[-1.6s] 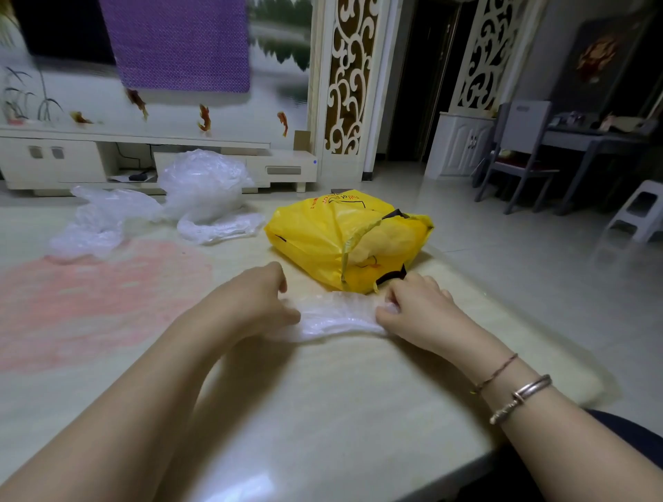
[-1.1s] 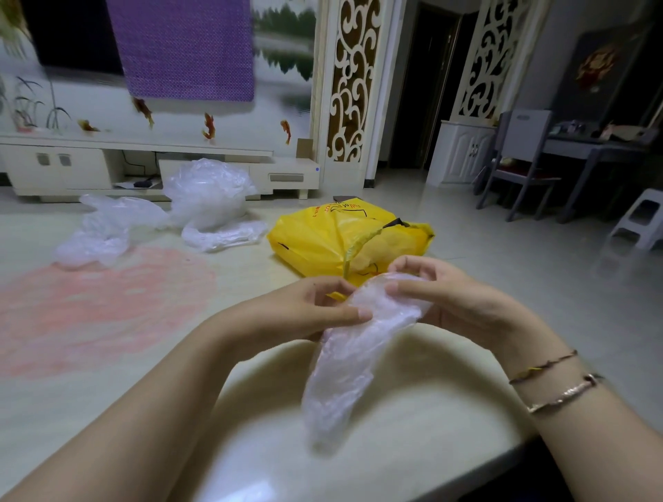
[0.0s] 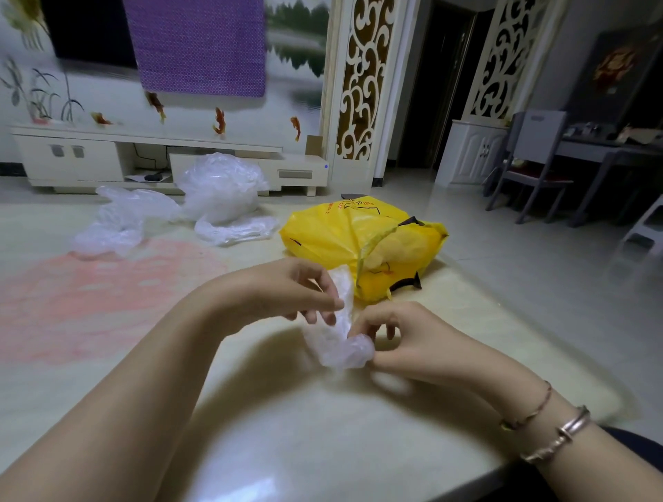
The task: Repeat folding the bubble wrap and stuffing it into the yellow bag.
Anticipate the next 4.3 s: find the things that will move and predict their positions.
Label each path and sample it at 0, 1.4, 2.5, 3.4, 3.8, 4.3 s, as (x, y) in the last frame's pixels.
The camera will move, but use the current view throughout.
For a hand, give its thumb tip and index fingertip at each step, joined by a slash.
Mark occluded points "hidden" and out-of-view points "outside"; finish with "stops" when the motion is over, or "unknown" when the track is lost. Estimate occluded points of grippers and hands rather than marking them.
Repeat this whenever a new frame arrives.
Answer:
clear plastic wrap: (338, 329) (339, 314) (405, 259) hidden hidden hidden
left hand: (343, 304)/(337, 303) (341, 336)/(340, 314) (358, 268)/(368, 263) (335, 261)/(346, 265) (263, 252)/(270, 256) (136, 241)/(147, 243)
right hand: (359, 352)/(353, 353) (343, 329)/(345, 333) (421, 274)/(424, 260) (359, 272)/(348, 271) (390, 251)/(373, 263) (228, 214)/(226, 191)

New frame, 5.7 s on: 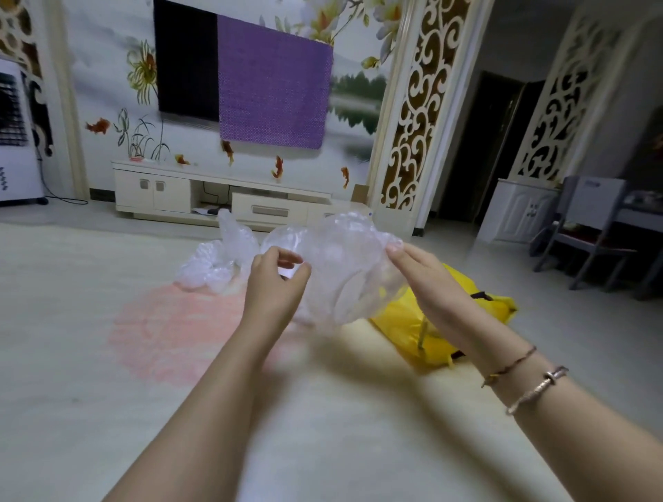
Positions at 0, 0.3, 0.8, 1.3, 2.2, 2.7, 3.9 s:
clear plastic wrap: (352, 264) (382, 297) (407, 286) (375, 317) (380, 330) (380, 316) (403, 349)
clear plastic wrap: hidden hidden (372, 365) (377, 422) (282, 328) stops
left hand: (305, 258)/(300, 254) (359, 285)/(352, 275) (313, 289)/(282, 268) (358, 388)/(344, 367) (377, 317)/(369, 313) (376, 296)/(366, 299) (374, 270)/(389, 311)
right hand: (387, 243)/(363, 255) (412, 273)/(388, 279) (432, 254)/(406, 252) (389, 279)/(377, 278) (405, 295)/(380, 295) (377, 319)/(358, 308) (408, 291)/(402, 304)

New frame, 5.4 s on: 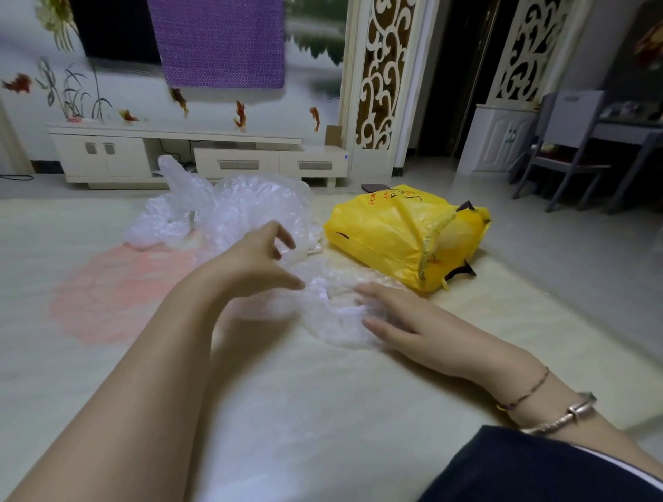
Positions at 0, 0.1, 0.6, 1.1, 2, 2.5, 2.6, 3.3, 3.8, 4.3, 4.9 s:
clear plastic wrap: (344, 305) (349, 308) (352, 292) (356, 299) (393, 300) (379, 310) (379, 308) (370, 299) (377, 305) (370, 281) (359, 299)
left hand: (305, 281)/(296, 246) (316, 267)/(316, 242) (329, 318)/(321, 279) (310, 287)/(306, 300) (368, 276)/(375, 276) (377, 307)/(368, 281) (382, 313)/(368, 279) (368, 282)/(358, 279) (354, 291)/(359, 288) (370, 292)/(354, 296) (349, 278)/(343, 289)
right hand: (362, 319)/(350, 284) (361, 322)/(357, 278) (390, 289)/(393, 299) (401, 281)/(406, 291) (405, 288)/(405, 278) (382, 321)/(372, 308) (382, 314)/(380, 307) (366, 292)/(376, 289) (391, 321)/(368, 299) (369, 282)/(383, 298) (361, 296)/(361, 281)

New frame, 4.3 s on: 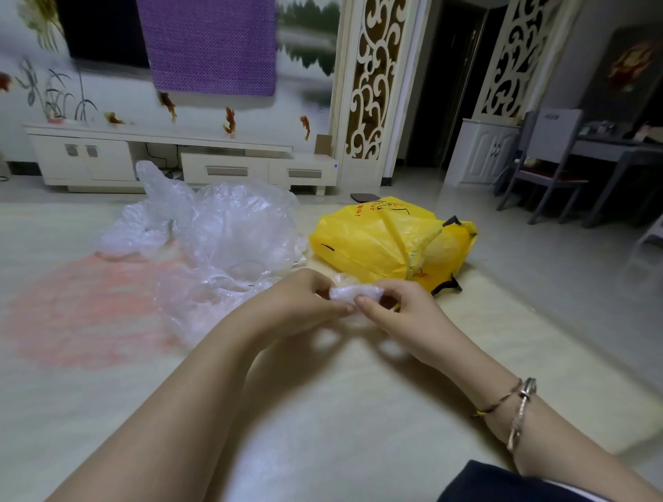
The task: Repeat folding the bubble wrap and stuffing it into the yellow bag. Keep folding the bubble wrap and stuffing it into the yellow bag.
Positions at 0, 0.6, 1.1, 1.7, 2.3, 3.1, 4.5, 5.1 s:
clear plastic wrap: (355, 296) (344, 313) (430, 272) hidden hidden hidden hidden hidden
clear plastic wrap: (209, 303) (209, 303) (209, 303) (209, 303) (209, 303) (286, 287) (332, 252) (342, 238)
left hand: (356, 307)/(339, 311) (334, 292)/(328, 304) (370, 252)/(378, 265) (388, 261)/(406, 275) (336, 268)/(336, 266) (307, 254)/(305, 256) (340, 265)/(339, 244) (293, 223)/(294, 233)
right hand: (354, 298)/(368, 314) (346, 310)/(346, 295) (441, 276)/(459, 260) (388, 246)/(386, 246) (435, 292)/(407, 294) (313, 288)/(312, 282) (348, 244)/(341, 239) (385, 225)/(367, 246)

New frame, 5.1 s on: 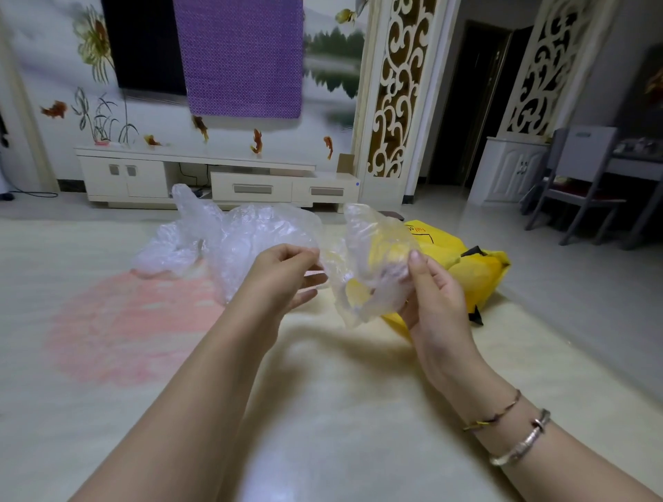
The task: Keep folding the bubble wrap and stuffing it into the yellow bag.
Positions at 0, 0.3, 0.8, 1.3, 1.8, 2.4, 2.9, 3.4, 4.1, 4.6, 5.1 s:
clear plastic wrap: (368, 267) (376, 278) (372, 298) (340, 297) (332, 339) (335, 348) (343, 354) (339, 328) (355, 353) (355, 332) (350, 340)
left hand: (318, 248)/(319, 259) (378, 277)/(359, 270) (318, 227)/(331, 231) (296, 237)/(316, 250) (265, 297)/(263, 299) (307, 366)/(305, 334) (319, 390)/(320, 351) (300, 305)/(297, 326) (337, 358)/(339, 335) (314, 306)/(323, 307) (338, 316)/(345, 306)
right hand: (410, 253)/(392, 273) (405, 257)/(390, 267) (411, 254)/(408, 280) (379, 278)/(372, 293) (384, 303)/(387, 295) (366, 348)/(344, 311) (372, 383)/(359, 347) (376, 307)/(384, 327) (372, 337)/(366, 341) (390, 349)/(370, 335) (349, 335)/(356, 351)

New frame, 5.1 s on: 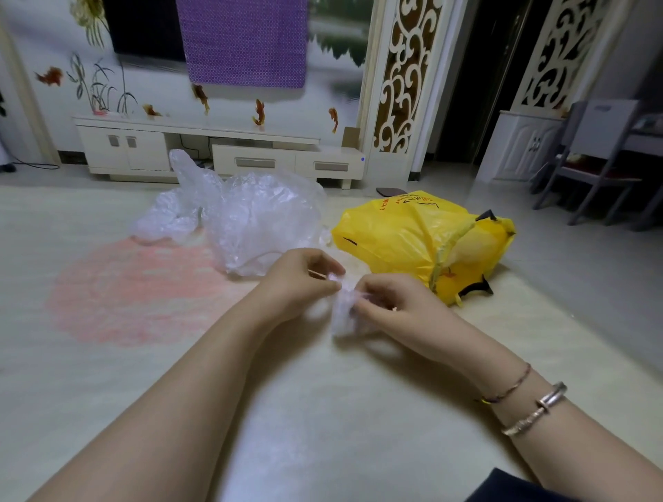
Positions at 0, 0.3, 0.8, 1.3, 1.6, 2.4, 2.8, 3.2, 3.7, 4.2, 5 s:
clear plastic wrap: (349, 305) (358, 305) (360, 300) (358, 293) (360, 288) (357, 290) (458, 230) hidden hidden hidden hidden
left hand: (338, 283)/(345, 274) (349, 252)/(351, 263) (347, 296)/(337, 278) (345, 313)/(348, 294) (343, 289)/(342, 282) (352, 264)/(341, 266) (361, 218)/(389, 258) (410, 244)/(436, 263) (358, 225)/(390, 247) (334, 200)/(353, 194) (278, 226)/(277, 234)
right hand: (349, 301)/(355, 317) (356, 298)/(362, 299) (356, 314)/(348, 297) (363, 295)/(363, 301) (361, 275)/(368, 281) (369, 289)/(351, 261) (476, 236)/(480, 220) (422, 265)/(410, 246) (417, 278)/(402, 267) (412, 246)/(387, 239) (325, 205)/(290, 223)

